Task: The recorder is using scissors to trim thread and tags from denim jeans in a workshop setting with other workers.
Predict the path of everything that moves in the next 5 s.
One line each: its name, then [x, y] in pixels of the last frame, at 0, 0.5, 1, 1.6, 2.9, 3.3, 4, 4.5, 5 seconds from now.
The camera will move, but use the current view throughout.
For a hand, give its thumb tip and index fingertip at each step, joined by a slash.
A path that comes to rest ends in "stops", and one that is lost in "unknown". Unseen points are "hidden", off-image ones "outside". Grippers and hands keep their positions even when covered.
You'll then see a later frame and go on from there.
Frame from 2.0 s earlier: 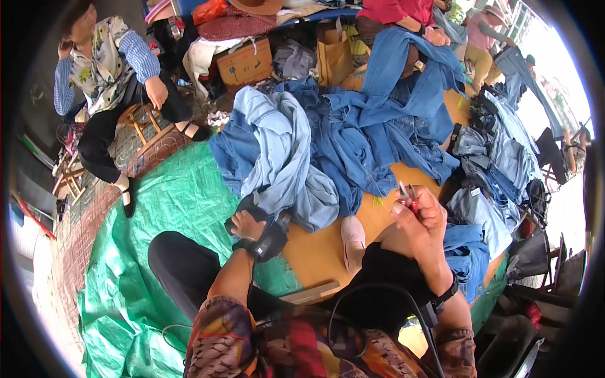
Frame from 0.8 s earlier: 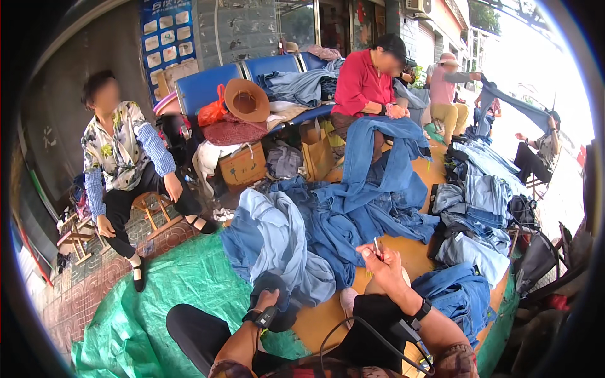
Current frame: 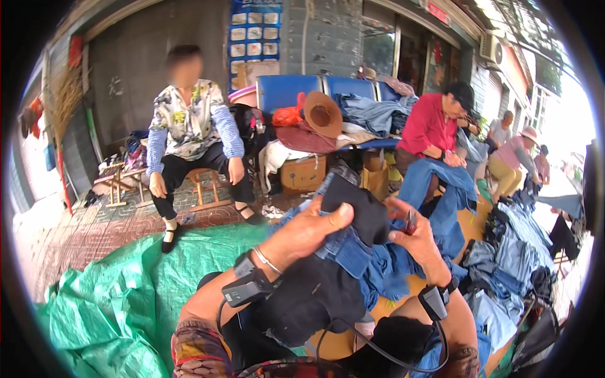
inside-out jeans with black waist panel: [331, 265] [316, 267] [327, 244] [342, 297] [383, 141] [332, 249] [330, 263] [332, 263] [329, 280]
red-handled thread snips: [410, 221] [398, 251] [385, 278] hidden [543, 110] hidden hidden hidden [370, 243]
left hand: [348, 206]/[355, 194] [323, 196]/[333, 184] [321, 190]/[319, 189] [327, 306]/[334, 295] [207, 126]/[212, 111] [269, 244]/[260, 240] [284, 252]/[277, 248] [300, 233]/[291, 238] [306, 268]/[299, 269]
right hand: [389, 236]/[393, 201] [393, 239]/[393, 234] [373, 284]/[372, 272] [346, 315]/[344, 315] [522, 96]/[522, 95] [387, 222]/[390, 220] [381, 256]/[384, 258] [370, 244]/[376, 247] [364, 253]/[365, 253]

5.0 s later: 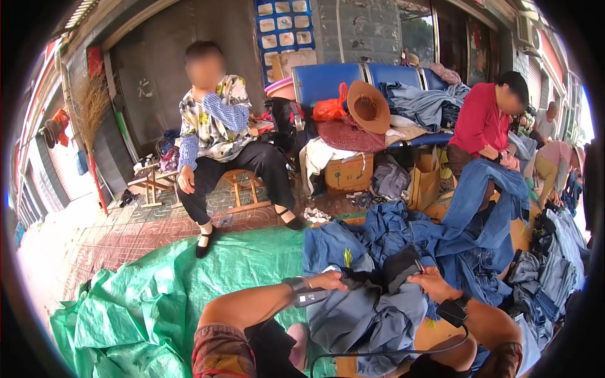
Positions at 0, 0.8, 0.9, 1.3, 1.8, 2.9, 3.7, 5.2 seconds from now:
inside-out jeans with black waist panel: [371, 307] [386, 305] [369, 331] [374, 335] [372, 309] [366, 342] [359, 345] [356, 340]
red-handled thread snips: [421, 268] [503, 303] [464, 343] [491, 326] [544, 256] [461, 345] [452, 355] [364, 377]
left hand: [348, 291]/[340, 291] [283, 315]/[291, 303] [292, 346]/[298, 339] [283, 326]/[290, 327] [225, 312]/[239, 303] [293, 337]/[294, 330] [284, 351]/[277, 319] outside/[339, 365]
right hand: [413, 280]/[414, 280] [482, 326]/[485, 320] [450, 347]/[446, 346] [480, 328]/[474, 319] [532, 250]/[530, 243] [441, 349]/[448, 336] [433, 354]/[440, 344] [365, 370]/[364, 362]

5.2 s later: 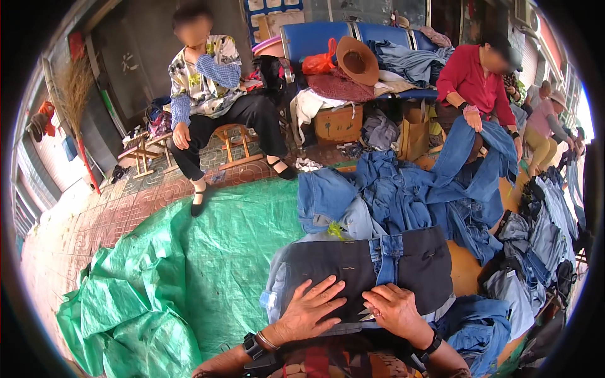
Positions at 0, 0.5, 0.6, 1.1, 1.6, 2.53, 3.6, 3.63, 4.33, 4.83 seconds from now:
inside-out jeans with black waist panel: [359, 272] [385, 265] [391, 267] [405, 264] [405, 262] [399, 266] [373, 279] [373, 279] [373, 281] [371, 285]
red-handled thread snips: [371, 313] [355, 312] [356, 309] [353, 308] [352, 308] [354, 309] [403, 302] [403, 301] [424, 262] [402, 250]
left hand: [338, 320]/[344, 301] [332, 318]/[334, 298] [335, 317]/[338, 297] [340, 317]/[339, 297] [338, 318]/[339, 297] [336, 318]/[339, 298] [359, 245]/[358, 229] [362, 244]/[359, 229] [374, 258]/[362, 263] [366, 265]/[372, 264]
right hand: [371, 305]/[369, 296] [363, 306]/[366, 301] [364, 308]/[368, 299] [359, 308]/[367, 301] [357, 308]/[366, 301] [358, 310]/[368, 303] [390, 303]/[397, 281] [391, 301]/[399, 279] [408, 257]/[415, 243] [401, 252]/[404, 239]

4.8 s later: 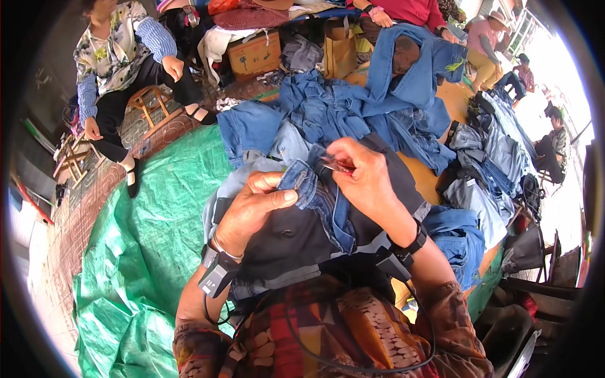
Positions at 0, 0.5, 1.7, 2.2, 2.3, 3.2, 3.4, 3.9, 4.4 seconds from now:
red-handled thread snips: [337, 165] [321, 205] [384, 212] [324, 198] [322, 197] [319, 185] [317, 186] [319, 187] [328, 196]
left hand: [295, 192]/[303, 189] [295, 184]/[304, 188] [291, 196]/[294, 184] [291, 195]/[293, 169] [292, 195]/[293, 169] [291, 198]/[299, 184] stops
right hand: [338, 168]/[337, 152] [306, 201]/[311, 183] [373, 220]/[375, 199] [327, 209]/[326, 188] [326, 208]/[324, 188] [321, 197]/[319, 178] [319, 198]/[317, 179] [319, 193]/[319, 180] [316, 191]/[311, 180]

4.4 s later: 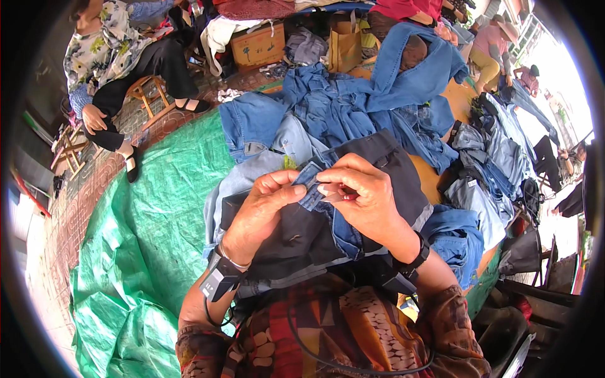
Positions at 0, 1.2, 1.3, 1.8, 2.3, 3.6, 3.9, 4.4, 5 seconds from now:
inside-out jeans with black waist panel: [315, 217] [316, 216] [317, 215] [319, 216] [326, 203] [348, 203] [348, 203] [325, 209] [290, 224]
red-handled thread snips: [338, 194] [340, 189] [340, 187] [331, 187] [363, 169] [367, 247] [372, 247] [396, 228] [329, 188]
left hand: [299, 191]/[306, 177] [308, 195]/[317, 189] [306, 192]/[317, 188] [303, 194]/[310, 183] [301, 190]/[306, 177] [323, 170]/[326, 148] [316, 192]/[320, 155] [282, 191]/[286, 156] [217, 170]/[234, 161]
right hand: [326, 189]/[322, 177] [342, 202]/[338, 179] [340, 197]/[337, 176] [335, 197]/[333, 177] [354, 184]/[354, 161] [370, 240]/[366, 231] [373, 241]/[368, 232] [378, 229]/[377, 214] [313, 203]/[304, 174]

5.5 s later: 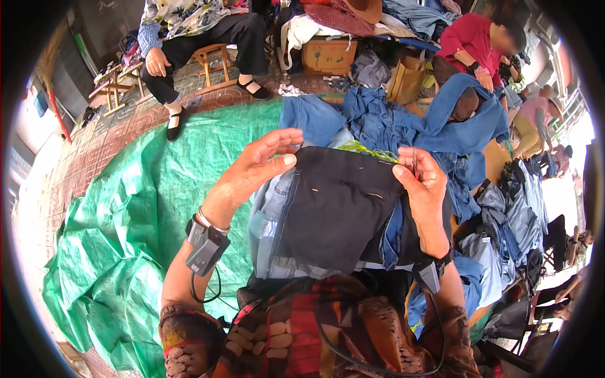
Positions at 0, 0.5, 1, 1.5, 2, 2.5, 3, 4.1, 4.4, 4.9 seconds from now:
inside-out jeans with black waist panel: [340, 208] [346, 210] [336, 230] [333, 230] [338, 225] [335, 231] [337, 231] [322, 239] [327, 230] [322, 233]
red-handled thread snips: [415, 167] [402, 168] [331, 185] [327, 182] [352, 174] [334, 189] [341, 188] [298, 216] [289, 222] [304, 195]
left hand: [298, 160]/[303, 137] [299, 184]/[299, 180] [299, 186]/[297, 184] [304, 188]/[301, 183] [306, 188]/[303, 184] [307, 191]/[307, 183] [304, 187]/[307, 180] [278, 240]/[277, 210] [279, 237]/[272, 202] [278, 238]/[279, 214]
right hand: [394, 169]/[399, 152] [387, 169]/[389, 156] [338, 199]/[338, 171] [341, 193]/[339, 169] [353, 189]/[357, 164] [346, 200]/[343, 177] [344, 200]/[341, 183] [292, 223]/[286, 212] [287, 224]/[287, 215] [290, 206]/[299, 208]

